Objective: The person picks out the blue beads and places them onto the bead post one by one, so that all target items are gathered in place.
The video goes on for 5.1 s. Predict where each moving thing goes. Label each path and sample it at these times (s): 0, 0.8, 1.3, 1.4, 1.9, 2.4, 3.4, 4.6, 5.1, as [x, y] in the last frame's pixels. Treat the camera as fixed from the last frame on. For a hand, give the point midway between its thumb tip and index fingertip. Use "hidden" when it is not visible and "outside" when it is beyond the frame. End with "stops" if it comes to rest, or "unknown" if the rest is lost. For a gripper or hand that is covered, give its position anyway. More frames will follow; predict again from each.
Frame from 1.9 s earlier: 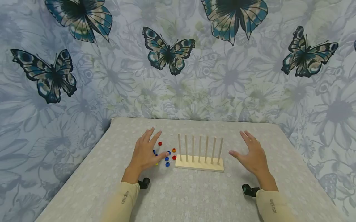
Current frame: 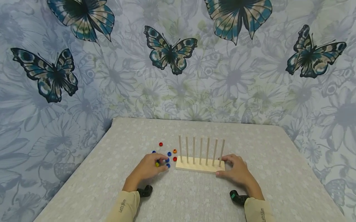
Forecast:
blue bead: [168, 165] [168, 166] [168, 166] [168, 166] [168, 163] [166, 154] [168, 134] [179, 132] [179, 133]
left hand: [163, 164] [163, 167] [163, 167] [163, 167] [163, 164] [162, 156] [165, 135] [175, 132] [176, 134]

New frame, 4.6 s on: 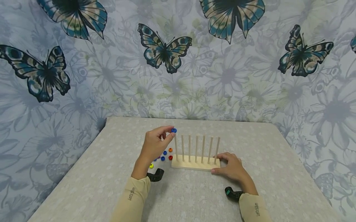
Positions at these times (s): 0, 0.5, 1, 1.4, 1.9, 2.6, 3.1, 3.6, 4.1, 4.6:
blue bead: [174, 131] [175, 132] [175, 134] [176, 136] [177, 160] stops
left hand: [170, 131] [172, 133] [171, 135] [171, 137] [168, 134] [163, 141] [161, 148] [160, 153] [159, 157] [159, 158]

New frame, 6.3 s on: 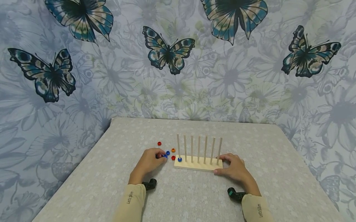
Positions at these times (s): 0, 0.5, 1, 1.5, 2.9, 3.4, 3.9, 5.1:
blue bead: [166, 157] [165, 150] [163, 144] [162, 135] [176, 129] [177, 132] [178, 133] [179, 157]
left hand: [162, 157] [161, 150] [160, 144] [158, 136] [172, 130] [174, 132] stops

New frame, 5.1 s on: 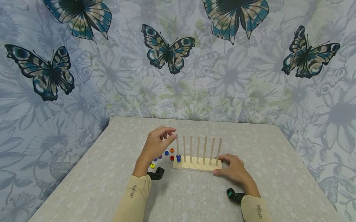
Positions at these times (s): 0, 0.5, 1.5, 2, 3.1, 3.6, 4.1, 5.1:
left hand: [172, 134] [166, 131] [164, 139] [163, 143] [164, 151] stops

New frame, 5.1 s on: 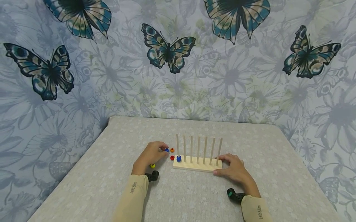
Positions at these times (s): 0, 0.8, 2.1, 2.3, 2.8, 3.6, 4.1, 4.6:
blue bead: [167, 150] [166, 134] [175, 130] [176, 131] [177, 133] [177, 134] [177, 135] [179, 157]
left hand: [164, 151] [163, 134] [173, 131] [173, 132] [174, 134] [174, 134] [175, 135] [171, 134]

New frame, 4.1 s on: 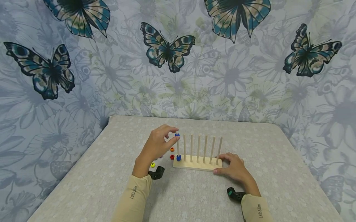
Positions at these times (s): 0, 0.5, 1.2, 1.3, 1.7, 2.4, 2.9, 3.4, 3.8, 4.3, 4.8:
blue bead: [177, 134] [179, 156] stops
left hand: [175, 135] [171, 134] [155, 142] [152, 143] [150, 147] [153, 158] [153, 159] [153, 160] [153, 160] [153, 159] [153, 154]

